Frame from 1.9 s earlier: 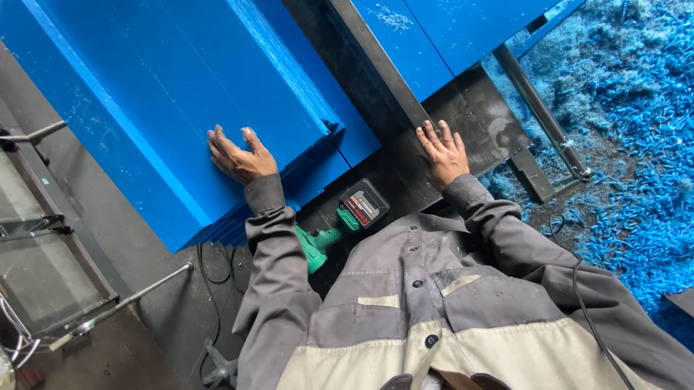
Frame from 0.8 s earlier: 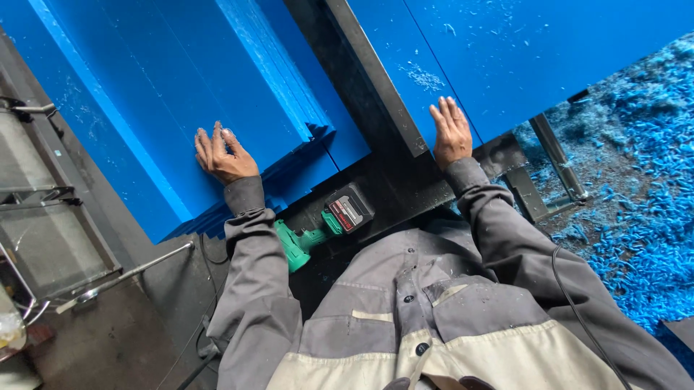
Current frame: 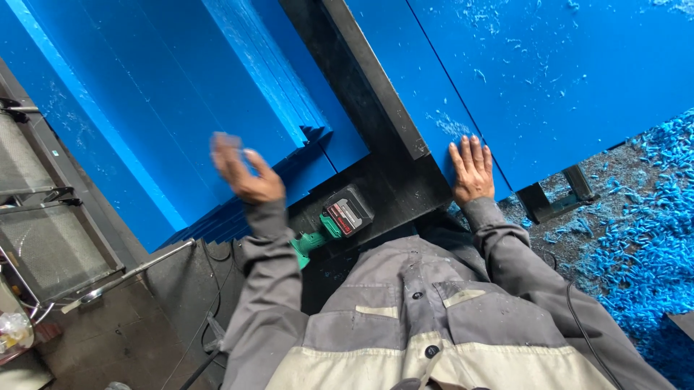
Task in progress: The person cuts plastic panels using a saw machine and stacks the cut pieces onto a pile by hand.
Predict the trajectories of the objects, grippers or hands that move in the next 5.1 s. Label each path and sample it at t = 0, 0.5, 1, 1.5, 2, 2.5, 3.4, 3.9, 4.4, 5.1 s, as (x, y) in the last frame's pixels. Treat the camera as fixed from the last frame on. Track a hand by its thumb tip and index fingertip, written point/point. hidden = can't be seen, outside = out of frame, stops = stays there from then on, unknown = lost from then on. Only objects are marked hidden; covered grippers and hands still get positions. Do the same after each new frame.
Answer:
long blue plastic strip: (427, 95) (441, 133) (463, 185) (338, 140) (179, 134) (154, 128) (151, 118) (162, 110) (149, 111) (108, 124)
left hand: (248, 152)/(227, 137) (454, 192)/(451, 206) (476, 217)/(474, 221) (364, 183)/(375, 171) (227, 218)/(233, 221) (124, 114)/(116, 110) (137, 116)/(134, 106) (149, 121)/(152, 115) (134, 125)/(141, 116) (143, 124)/(156, 117)
right hand: (464, 167)/(452, 142) (513, 229)/(529, 228) (558, 291)/(563, 293) (479, 232)/(487, 240) (271, 185)/(268, 158) (211, 152)/(205, 113) (174, 121)/(160, 86) (174, 105)/(156, 73) (167, 122)/(143, 85) (237, 221)/(201, 177)

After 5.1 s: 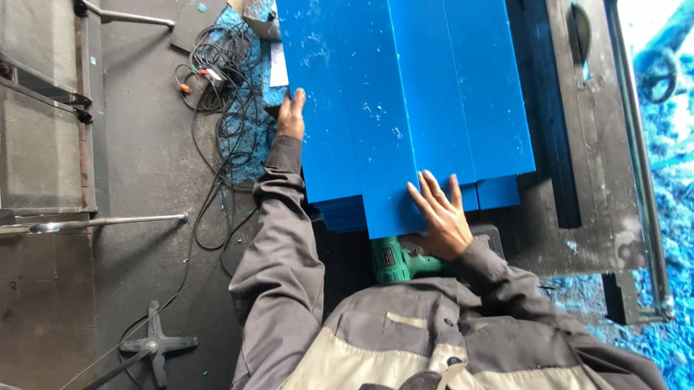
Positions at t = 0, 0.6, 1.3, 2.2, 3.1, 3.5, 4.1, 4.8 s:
long blue plastic strip: (375, 95) (372, 91) (368, 49) stops
left hand: (300, 93)/(297, 89) (298, 88)/(290, 83) (401, 120)/(380, 93) (417, 112)/(396, 95) (417, 110)/(399, 93) (423, 109)/(406, 92) (417, 109)/(402, 93) (414, 109)/(399, 93)
right hand: (409, 251)/(408, 191) (397, 199)/(394, 146) (526, 242)/(523, 232) (514, 211)/(518, 195) (528, 198)/(550, 177) stops

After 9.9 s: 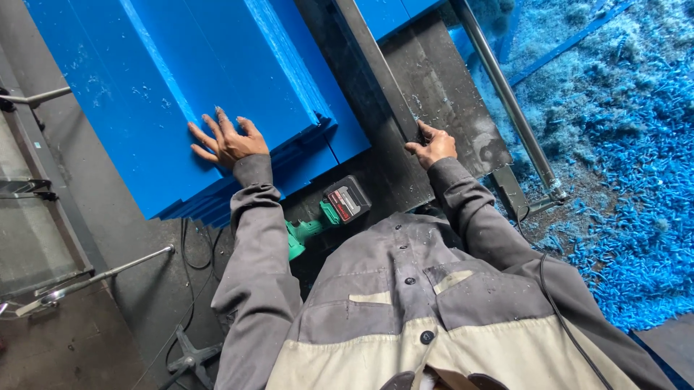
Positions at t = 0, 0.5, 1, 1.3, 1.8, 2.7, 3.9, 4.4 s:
long blue plastic strip: (382, 15) (382, 15) (382, 15) (382, 15) outside (468, 21) (469, 126) (488, 163)
left hand: (239, 120)/(218, 109) (240, 120)/(219, 108) (240, 121)/(220, 109) (240, 120)/(219, 108) (253, 118)/(228, 102) (253, 127)/(229, 112) (476, 196)/(476, 197) (500, 206)/(503, 190)
right hand: (407, 146)/(420, 120) (408, 146)/(421, 119) (411, 146)/(424, 120) (414, 142)/(427, 116) (462, 87)/(459, 77) (470, 127)/(461, 104) (521, 249)/(534, 242) (577, 297)/(595, 295)

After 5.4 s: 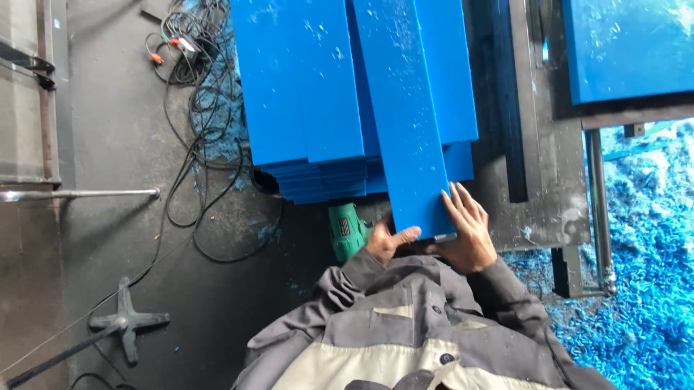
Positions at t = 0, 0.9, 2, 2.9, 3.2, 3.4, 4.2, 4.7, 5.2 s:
long blue plastic strip: (403, 97) (416, 33) (539, 36) stops
left hand: (417, 229)/(417, 214) (430, 180)/(430, 170) (362, 74)/(346, 52) (369, 76)/(353, 53) (372, 73)/(356, 50) (374, 70)/(358, 47) (368, 72)/(351, 49) stops
right hand: (425, 243)/(444, 189) (420, 143)/(418, 104) (501, 240)/(519, 227) (476, 251)/(483, 246) (479, 252)/(485, 246) (480, 252)/(487, 246) (490, 254)/(492, 253) (494, 251)/(497, 253) (484, 261)/(489, 257)

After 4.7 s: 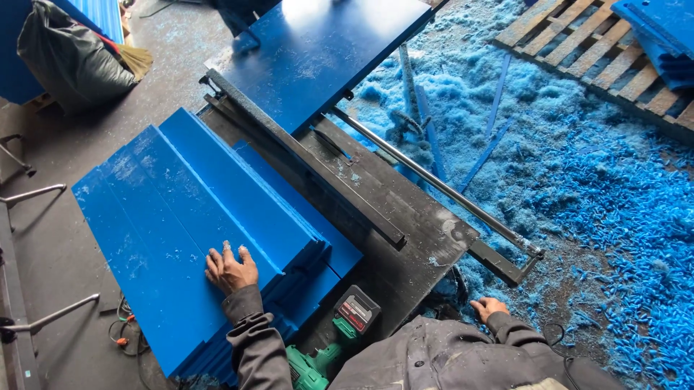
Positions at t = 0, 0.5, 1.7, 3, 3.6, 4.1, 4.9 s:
left hand: (242, 248)/(226, 242) (245, 247)/(228, 242) (251, 245)/(236, 240) (256, 243)/(243, 236) (257, 243)/(243, 236) (243, 245)/(223, 245) (240, 243)/(222, 245)
right hand: (470, 302)/(476, 301) (471, 317)/(475, 310) (478, 317)/(478, 312) (471, 312)/(474, 311) (399, 252)/(398, 234) (393, 255)/(385, 241) (396, 258)/(386, 242)

